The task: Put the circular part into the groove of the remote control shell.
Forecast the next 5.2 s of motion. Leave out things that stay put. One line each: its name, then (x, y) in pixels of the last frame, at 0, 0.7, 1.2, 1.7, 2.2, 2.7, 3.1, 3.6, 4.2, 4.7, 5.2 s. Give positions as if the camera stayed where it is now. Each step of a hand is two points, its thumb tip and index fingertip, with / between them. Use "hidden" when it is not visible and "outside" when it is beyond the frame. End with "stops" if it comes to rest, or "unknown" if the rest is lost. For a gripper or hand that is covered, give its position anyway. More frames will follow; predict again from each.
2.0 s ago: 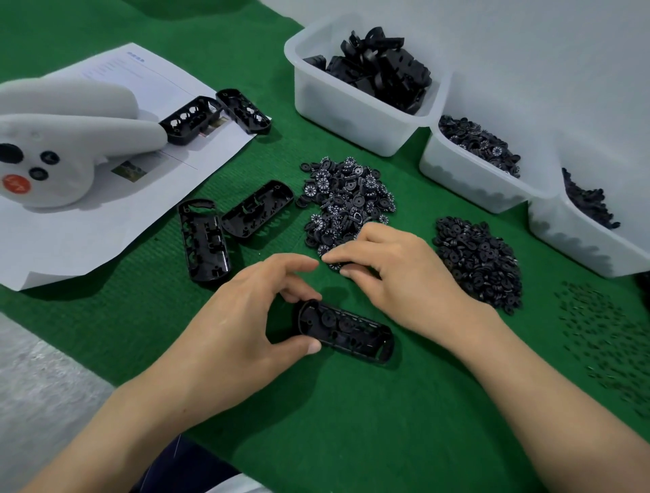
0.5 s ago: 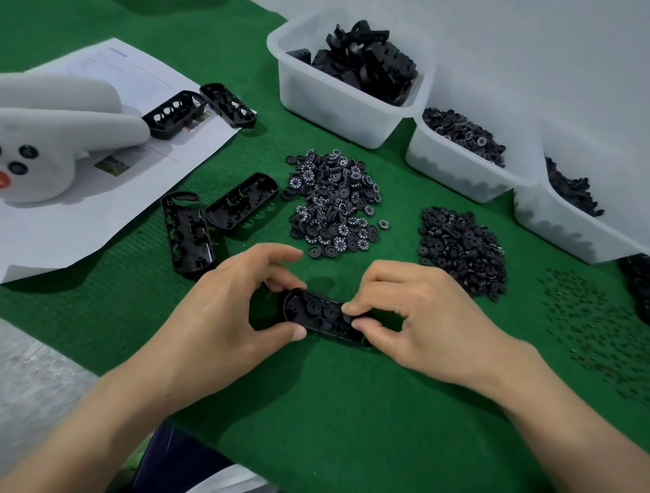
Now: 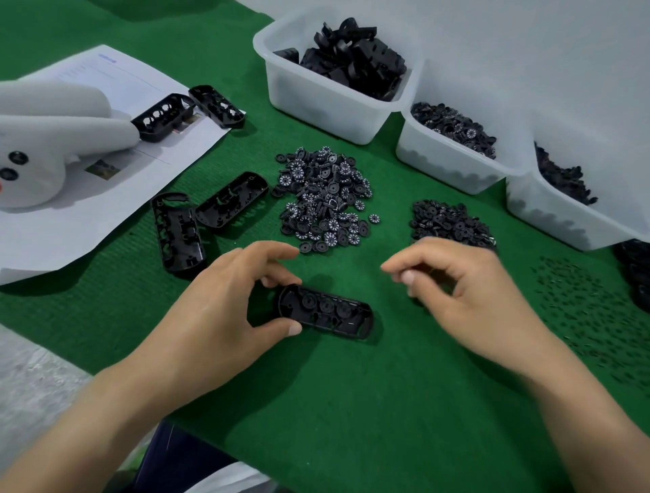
black remote control shell: (325, 312) (457, 356) (455, 356) (435, 350) (454, 354) (455, 354) (450, 355) (451, 356) (456, 355) (456, 357) (462, 364)
black circular disc: hidden (447, 310) (454, 324) (418, 338) (422, 344) stops
black circular disc: hidden hidden hidden hidden (443, 301) (443, 319) (440, 350) stops
black circular disc: hidden hidden hidden hidden hidden (441, 303) (441, 303) (441, 303) (468, 341) (457, 357) (451, 360)
left hand: (309, 334)/(310, 253) (419, 377)/(430, 304) (417, 378)/(427, 296) (419, 375)/(427, 296) (421, 375)/(433, 298) (420, 374)/(432, 296) (417, 374)/(430, 296) (420, 373)/(429, 295) (423, 374)/(434, 295) stops
right hand: (399, 276)/(379, 275) (440, 315)/(440, 310) (445, 329)/(441, 321) (420, 343)/(413, 333) (442, 304)/(432, 293) (442, 328)/(436, 310) (444, 354)/(433, 343) (442, 355)/(430, 341) (459, 347)/(456, 343) (459, 360)/(452, 354) (467, 360)/(449, 354)

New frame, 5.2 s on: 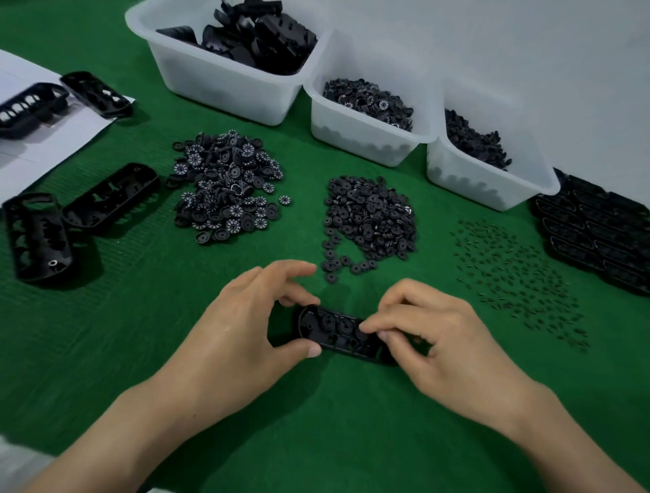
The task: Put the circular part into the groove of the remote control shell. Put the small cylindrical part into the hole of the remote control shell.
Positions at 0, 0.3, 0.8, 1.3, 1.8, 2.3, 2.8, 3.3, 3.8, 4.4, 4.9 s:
black remote control shell: (344, 334) (420, 354) (538, 364) (557, 363) (561, 364) (560, 365) (574, 368) (574, 368) (518, 367) (509, 365) (512, 364)
black circular disc: (363, 332) (415, 352) hidden hidden hidden hidden hidden hidden hidden hidden hidden
small metal cylindrical pin: hidden hidden hidden (529, 328) (528, 332) (528, 328) (572, 328) (576, 314) (509, 355) (501, 351) (504, 351)
left hand: (326, 351)/(330, 272) (385, 374)/(405, 312) (501, 383)/(515, 320) (513, 391)/(525, 327) (514, 394)/(529, 330) (514, 392)/(523, 326) (593, 331)/(576, 332) (597, 328)/(563, 333) (531, 398)/(508, 339) (520, 383)/(499, 342) (520, 385)/(498, 342)
right hand: (378, 330)/(358, 327) (442, 361)/(434, 353) (548, 329)/(543, 322) (531, 338)/(525, 325) (526, 334)/(522, 331) (526, 328)/(526, 331) (561, 329)/(564, 332) (558, 315)/(559, 312) (510, 357)/(506, 355) (500, 349)/(495, 349) (514, 354)/(499, 346)

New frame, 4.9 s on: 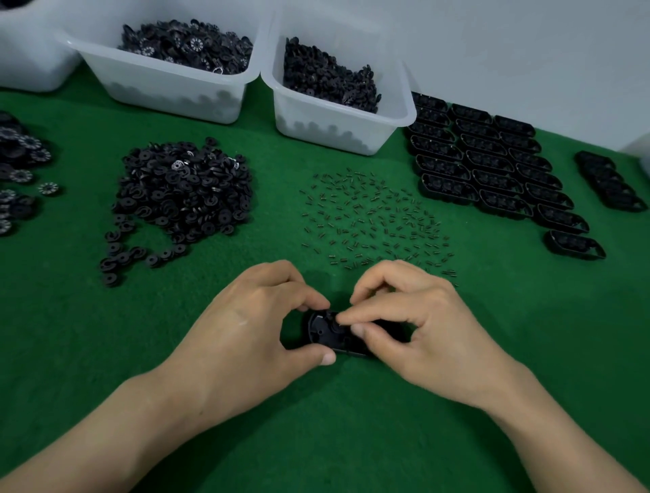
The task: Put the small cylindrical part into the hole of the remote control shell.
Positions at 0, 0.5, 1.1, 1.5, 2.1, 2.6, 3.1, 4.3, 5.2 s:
black remote control shell: (345, 335) (355, 337) (352, 338) (351, 338) (359, 338) (360, 337) stops
small metal cylindrical pin: hidden (367, 272) (358, 326) (356, 327) (358, 329) hidden hidden hidden hidden
small metal cylindrical pin: hidden hidden hidden hidden (387, 284) (388, 288) (373, 326) (373, 329) (378, 325)
right hand: (354, 320)/(335, 316) (368, 269)/(361, 267) (362, 323)/(355, 323) (359, 322)/(353, 323) (409, 282)/(397, 278) (389, 283)/(386, 290) (374, 329)/(372, 329) (376, 328)/(372, 329) (379, 327)/(379, 329)

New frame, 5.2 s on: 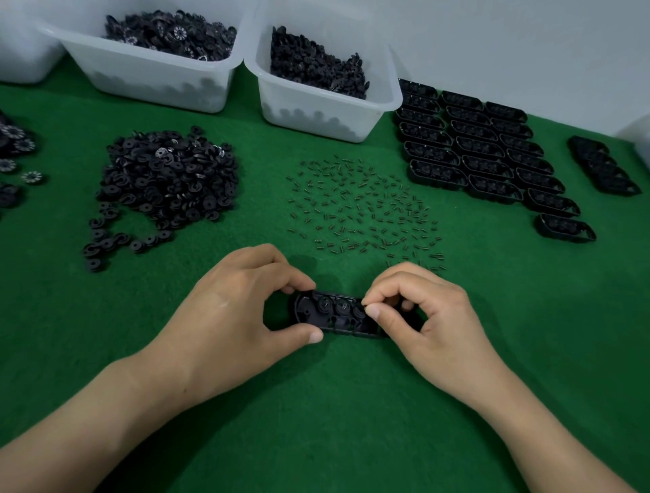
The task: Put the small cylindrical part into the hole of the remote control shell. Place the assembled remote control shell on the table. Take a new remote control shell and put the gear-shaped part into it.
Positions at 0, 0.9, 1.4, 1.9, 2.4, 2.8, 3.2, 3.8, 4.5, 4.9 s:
black remote control shell: (343, 315) (341, 315) (344, 317) (385, 319) (547, 243) (525, 209) (527, 208) (531, 205) hidden hidden
left hand: (327, 340)/(322, 295) (331, 337)/(325, 294) (328, 342)/(323, 293) (342, 335)/(343, 287) (481, 244)/(480, 217) (468, 210)/(464, 194) (477, 215)/(470, 193) (121, 271)/(128, 282) outside outside
right hand: (364, 309)/(364, 310) (386, 305)/(362, 308) (385, 309)/(376, 307) (389, 333)/(393, 324) (526, 259)/(529, 258) (521, 217)/(513, 218) (528, 223)/(525, 213) (223, 301)/(225, 295) outside outside

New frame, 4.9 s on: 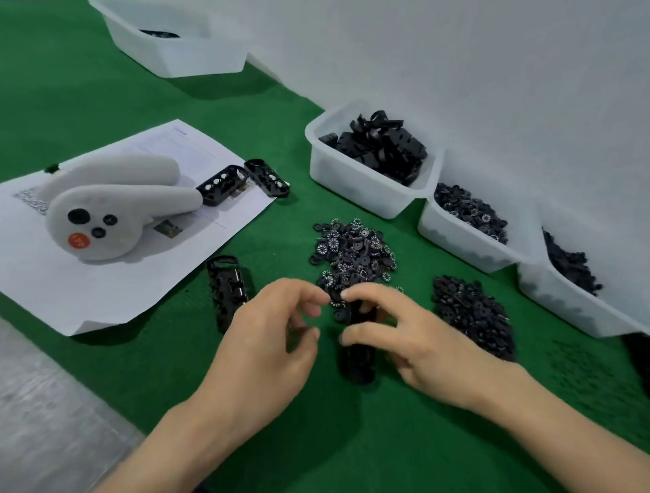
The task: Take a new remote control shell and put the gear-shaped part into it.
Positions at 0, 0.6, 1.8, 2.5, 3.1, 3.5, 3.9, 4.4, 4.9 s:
black remote control shell: (359, 344) (381, 390) (375, 397) (375, 400) (383, 400) stops
black gear-shaped wheel: hidden (380, 310) (351, 375) (347, 376) (350, 381) stops
black gear-shaped wheel: hidden hidden hidden hidden (384, 342) (383, 351) (362, 387) stops
black gear-shaped wheel: hidden hidden hidden hidden (370, 332) (370, 335) (370, 335) (369, 333) (378, 393)
left hand: (314, 333)/(333, 306) (354, 405)/(369, 352) (360, 418)/(344, 368) stops
right hand: (400, 344)/(341, 333) (374, 313)/(376, 304) (353, 377)/(344, 366) (352, 380)/(338, 364) (373, 351)/(367, 333) (376, 355)/(373, 348) (364, 388)/(352, 377) (363, 336)/(364, 329) (382, 390)/(375, 384)

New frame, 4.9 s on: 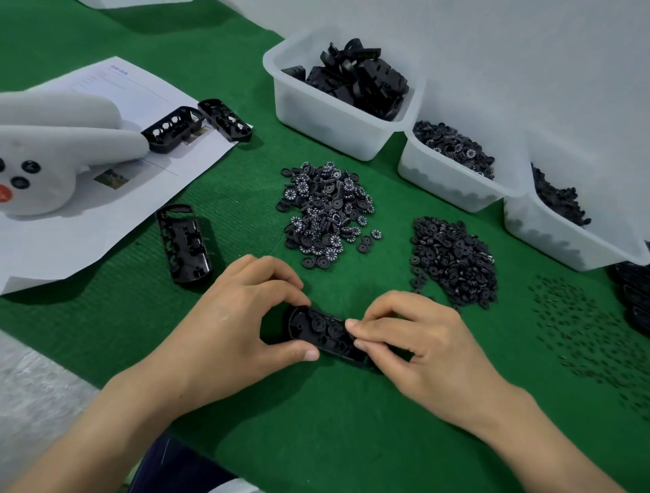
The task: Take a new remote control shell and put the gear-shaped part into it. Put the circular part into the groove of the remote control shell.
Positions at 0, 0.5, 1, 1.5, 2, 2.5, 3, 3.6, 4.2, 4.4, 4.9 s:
black remote control shell: (333, 335) (334, 336) (388, 355) (447, 381) (446, 383) (431, 384) (432, 384) (445, 385) (442, 383) (439, 385) (445, 385)
black gear-shaped wheel: (352, 335) (456, 384) stops
black circular disc: hidden hidden hidden (441, 311) (446, 328) (429, 369) (422, 369) (428, 370) stops
black circular disc: hidden hidden hidden hidden (441, 296) (441, 296) (441, 296) (441, 296) (450, 371) (446, 377) (446, 379)
left hand: (327, 360)/(316, 313) (326, 360)/(316, 313) (386, 379)/(369, 328) (451, 413)/(418, 357) (445, 408)/(416, 359) (442, 411)/(416, 362) stops
right hand: (353, 332)/(348, 327) (371, 329)/(356, 317) (455, 359)/(450, 345) (440, 316)/(434, 306) (440, 333)/(438, 326) (433, 368)/(419, 361) (425, 379)/(416, 365) (442, 335)/(430, 324) (448, 372)/(438, 359) (451, 375)/(437, 367) (451, 319)/(439, 301)

